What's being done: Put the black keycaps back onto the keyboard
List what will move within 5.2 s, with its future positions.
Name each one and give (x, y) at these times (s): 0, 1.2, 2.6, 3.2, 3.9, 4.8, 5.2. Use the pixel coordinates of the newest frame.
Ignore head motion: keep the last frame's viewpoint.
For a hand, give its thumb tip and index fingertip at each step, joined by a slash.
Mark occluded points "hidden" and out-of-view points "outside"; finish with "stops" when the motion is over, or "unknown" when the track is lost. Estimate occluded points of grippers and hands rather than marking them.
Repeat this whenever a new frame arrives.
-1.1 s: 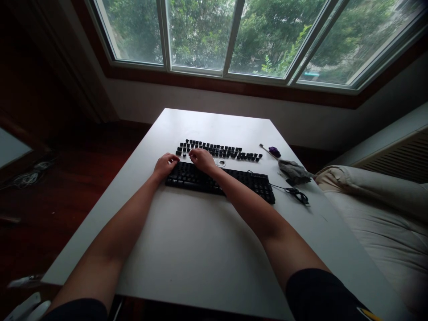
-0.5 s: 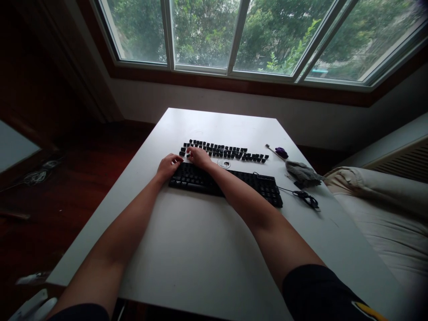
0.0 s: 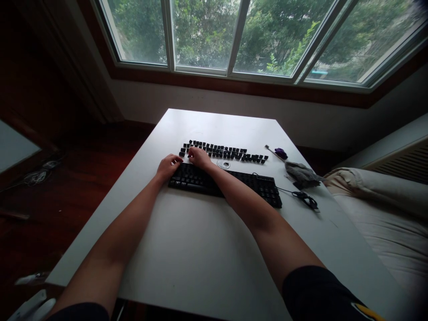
black keycap: (189, 155) (181, 174) (181, 175) hidden hidden hidden hidden
left hand: (179, 163)/(183, 162) (179, 163)/(182, 162) (179, 163)/(182, 162) (179, 163)/(182, 162) (177, 158)/(180, 154) (176, 158)/(177, 157) (175, 159)/(176, 157)
right hand: (191, 159)/(189, 156) (183, 177)/(181, 177) (182, 174)/(181, 175) (180, 183)/(180, 181) (182, 184)/(181, 182) (190, 193)/(188, 194) (191, 194)/(188, 195)

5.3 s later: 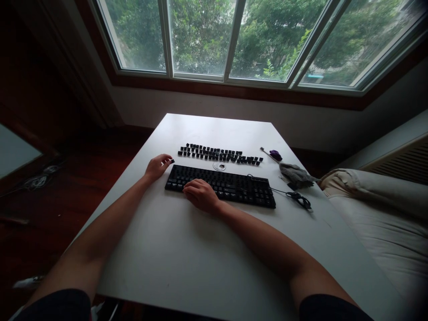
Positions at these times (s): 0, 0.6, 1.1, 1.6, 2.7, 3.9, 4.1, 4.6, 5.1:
wide black keycap: (172, 161) (171, 173) (172, 175) (171, 175) (172, 175) (173, 175) (173, 174) hidden hidden
left hand: (171, 162)/(173, 160) (173, 172)/(175, 173) (175, 177)/(177, 175) (173, 174)/(174, 174) (174, 175)/(175, 175) (175, 176)/(176, 175) (175, 177)/(175, 175) (176, 176)/(177, 174) (176, 156)/(178, 152)
right hand: (186, 193)/(183, 195) (185, 194)/(182, 195) (185, 194)/(183, 196) (184, 195)/(183, 197) (184, 196)/(183, 197) (183, 196)/(183, 197) (183, 198)/(182, 199) stops

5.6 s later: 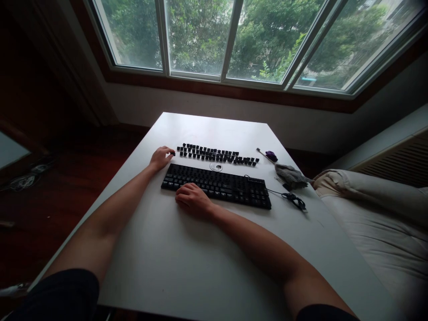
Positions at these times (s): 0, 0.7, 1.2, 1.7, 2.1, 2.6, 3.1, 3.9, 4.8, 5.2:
black keycap: (172, 154) (169, 170) (168, 171) (169, 171) hidden hidden hidden hidden hidden hidden
black keycap: (181, 154) (181, 154) (181, 154) (181, 154) (181, 154) (181, 154) (179, 153) (172, 170) (173, 170) hidden
left hand: (173, 155)/(176, 153) (171, 170)/(172, 169) (170, 171)/(172, 170) (169, 172)/(171, 173) (169, 173)/(169, 175) (168, 169)/(171, 169) stops
right hand: (177, 201)/(178, 203) (177, 201)/(177, 202) (177, 201)/(177, 202) (176, 202)/(176, 203) (177, 186)/(175, 188) (182, 155)/(180, 153) (181, 153)/(179, 152) (175, 172)/(173, 172) (174, 171)/(174, 174) (179, 165)/(178, 166)

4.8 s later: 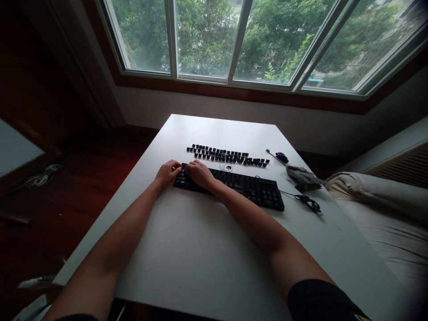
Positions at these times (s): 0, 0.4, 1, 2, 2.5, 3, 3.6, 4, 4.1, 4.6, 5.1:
black keycap: (196, 155) (196, 155) (195, 154) (190, 170) (190, 171) hidden hidden hidden hidden hidden hidden
black keycap: (200, 156) (200, 156) (200, 156) (200, 156) (200, 156) (200, 156) (200, 156) (199, 156) (200, 156) (199, 156) (196, 171)
right hand: (187, 171)/(187, 174) (192, 165)/(191, 166) (197, 155)/(194, 154) (193, 174)/(191, 173) (193, 173)/(191, 174) (191, 176)/(191, 177) (207, 158)/(205, 157) (201, 157)/(199, 155) (200, 157)/(198, 155) (200, 159)/(197, 157) (198, 175)/(194, 173)

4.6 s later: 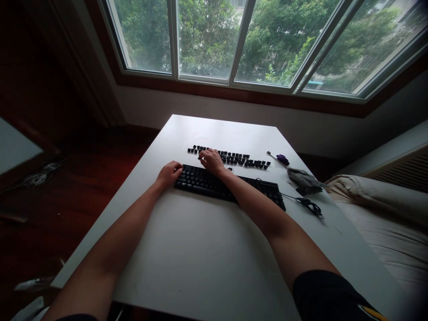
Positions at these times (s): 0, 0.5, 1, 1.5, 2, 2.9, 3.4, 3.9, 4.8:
black keycap: (200, 158) (198, 173) (199, 173) (199, 173) (199, 173) (199, 173) hidden hidden hidden
right hand: (202, 160)/(199, 159) (200, 177)/(196, 175) (200, 176)/(197, 176) (201, 174)/(199, 175) (199, 173)/(197, 173) (199, 174)/(197, 173) (197, 174)/(196, 177) (202, 167)/(201, 168) (205, 166)/(204, 166)

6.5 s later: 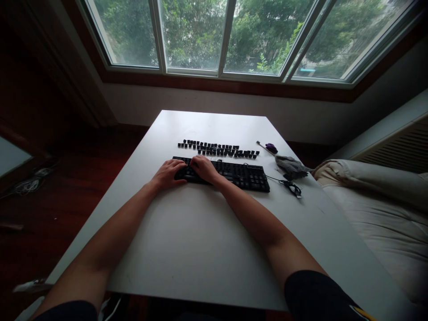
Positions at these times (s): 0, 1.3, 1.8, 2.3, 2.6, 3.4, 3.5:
black keycap: (199, 152) (199, 151) (197, 150) (197, 157) (195, 162) (195, 165) hidden
right hand: (192, 165)/(191, 166) (200, 153)/(198, 151) (197, 151)/(197, 149) (198, 156)/(196, 156) (197, 164)/(196, 164) (195, 167)/(195, 169) (196, 166)/(195, 168)

